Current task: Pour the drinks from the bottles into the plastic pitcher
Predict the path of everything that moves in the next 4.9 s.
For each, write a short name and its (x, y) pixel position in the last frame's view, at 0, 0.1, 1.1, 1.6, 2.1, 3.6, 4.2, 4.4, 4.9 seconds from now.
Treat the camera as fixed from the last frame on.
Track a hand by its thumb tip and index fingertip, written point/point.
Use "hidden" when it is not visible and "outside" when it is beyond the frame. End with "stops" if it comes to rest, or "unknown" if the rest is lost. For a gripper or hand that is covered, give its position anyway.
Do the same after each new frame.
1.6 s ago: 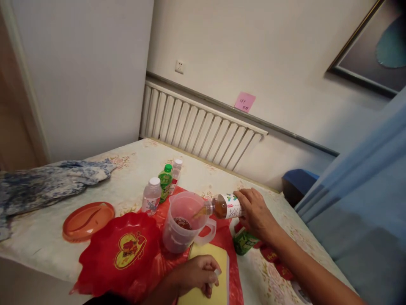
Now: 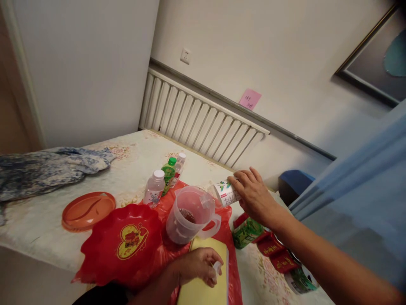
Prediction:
clear tea bottle with white label: (224, 194) (227, 196) (243, 276) (244, 280) (245, 264) (189, 177) stops
white bottle cap: (217, 267) (217, 267) (224, 256) (228, 259) (238, 241) (194, 166) stops
green bottle cap: (266, 216) (266, 216) (266, 216) (266, 216) (266, 216) (266, 216) (266, 215) (266, 215) (257, 218)
left hand: (216, 281)/(222, 266) (217, 281)/(222, 265) (227, 266)/(224, 254) (226, 271)/(230, 258) (226, 270)/(228, 247) (219, 282)/(224, 268) (218, 275)/(225, 265) (217, 276)/(225, 266) (222, 267)/(227, 256)
right hand: (240, 191)/(228, 181) (242, 197)/(231, 184) (253, 294)/(245, 265) (251, 295)/(243, 267) (243, 279)/(243, 253) (208, 211)/(212, 199) (245, 235)/(254, 231) (242, 230)/(249, 231) (245, 245)/(249, 233)

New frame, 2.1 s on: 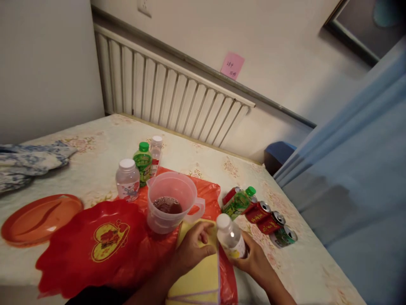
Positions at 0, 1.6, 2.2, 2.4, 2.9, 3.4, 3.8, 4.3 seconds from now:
clear tea bottle with white label: (232, 240) (169, 163) stops
white bottle cap: (223, 221) (173, 150) stops
green plastic bottle: (237, 204) (237, 204) (237, 204) (238, 204) (238, 212) (232, 241) (235, 232) (223, 188)
green bottle cap: (251, 191) (251, 191) (251, 190) (251, 190) (242, 195) (214, 237) (204, 233) (202, 239)
left hand: (214, 250)/(215, 227) (209, 259)/(213, 245) (206, 255)/(213, 244) (206, 256)/(214, 244) (209, 247)/(214, 235) (214, 244)/(219, 225) (207, 238)/(207, 231) (203, 248)/(210, 236)
right hand: (230, 253)/(230, 229) (193, 195)/(196, 183) (232, 211)/(241, 206) (229, 207)/(236, 206) (232, 221)/(236, 208) (235, 250)/(231, 236) (242, 243)/(233, 223) (236, 192)/(225, 176)

